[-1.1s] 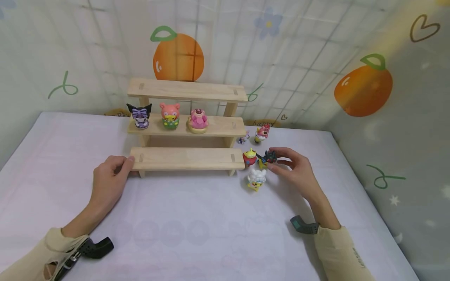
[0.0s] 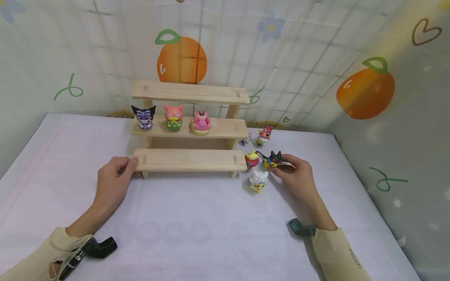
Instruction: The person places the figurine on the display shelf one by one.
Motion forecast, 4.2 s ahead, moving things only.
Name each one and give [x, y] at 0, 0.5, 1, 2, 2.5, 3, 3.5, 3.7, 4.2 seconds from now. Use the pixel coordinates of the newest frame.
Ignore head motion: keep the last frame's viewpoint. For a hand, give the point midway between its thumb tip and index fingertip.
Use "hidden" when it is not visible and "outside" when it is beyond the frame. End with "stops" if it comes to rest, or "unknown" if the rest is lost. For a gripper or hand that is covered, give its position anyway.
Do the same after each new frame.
yellow Pikachu figurine with dark hood: [273, 160] [280, 152] [276, 147] [261, 131] [248, 130] [236, 124] stops
right hand: [284, 162] [289, 156] [286, 150] [271, 136] [258, 133] [248, 127] [246, 126] [247, 126] [270, 119]

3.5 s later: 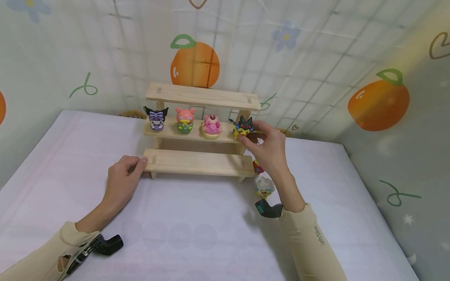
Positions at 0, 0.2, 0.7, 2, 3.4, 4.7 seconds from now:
pink bear figurine with red hat: [274, 142] [274, 142] [274, 142] [274, 142] [291, 147] [241, 159]
right hand: [256, 131] [257, 131] [280, 125] [285, 144] [301, 149] [255, 162]

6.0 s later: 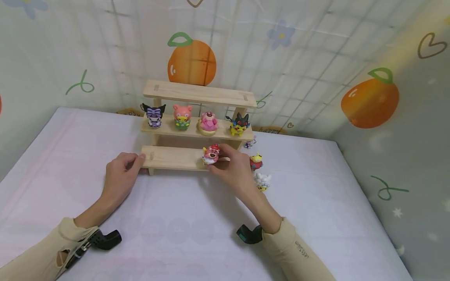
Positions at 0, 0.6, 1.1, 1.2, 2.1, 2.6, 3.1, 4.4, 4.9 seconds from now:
pink bear figurine with red hat: [211, 155] [179, 152] [157, 149] [155, 148] [151, 148] stops
right hand: [224, 158] [196, 154] [176, 152] [175, 152] [178, 155] [206, 161] [238, 160] [277, 176] [274, 182]

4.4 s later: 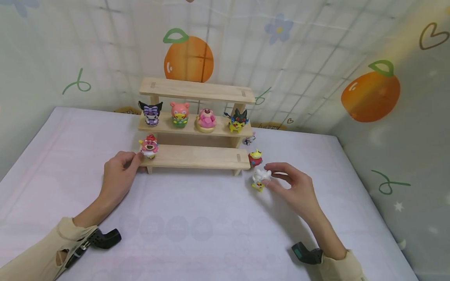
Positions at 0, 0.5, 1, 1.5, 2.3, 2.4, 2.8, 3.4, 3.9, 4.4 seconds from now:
yellow Pikachu figurine with white hood: [261, 178] [261, 178] [264, 180] [262, 174] [242, 157] [241, 157] [236, 155] [215, 151] [195, 150] [181, 149]
right hand: [277, 173] [274, 179] [276, 180] [275, 175] [256, 158] [255, 158] [250, 157] [231, 155] [212, 153] [199, 152]

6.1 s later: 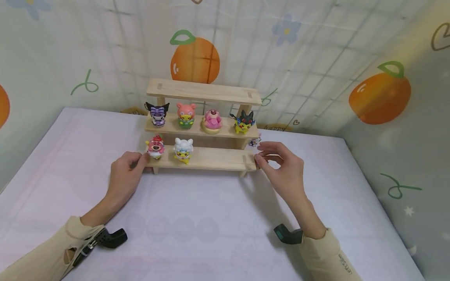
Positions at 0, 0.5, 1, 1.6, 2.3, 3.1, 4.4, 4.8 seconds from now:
green alien figurine in red outfit: [261, 160] [261, 160] [261, 159] [263, 158] [262, 155] [250, 156] [213, 151] [212, 151]
right hand: [271, 150] [287, 150] [272, 160] [275, 158] [272, 155] [261, 159] [226, 154] [224, 154]

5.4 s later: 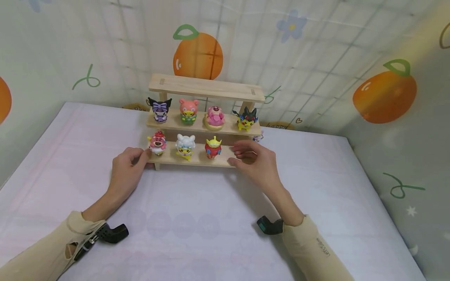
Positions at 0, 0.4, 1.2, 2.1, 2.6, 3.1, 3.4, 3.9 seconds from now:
small pink and purple figurine: [258, 137] [258, 137] [258, 139] [259, 140] [262, 157] [267, 152] [262, 154] [254, 155]
right hand: [245, 152] [274, 145] [274, 140] [271, 140] [273, 157] [278, 152] [274, 152] [266, 155]

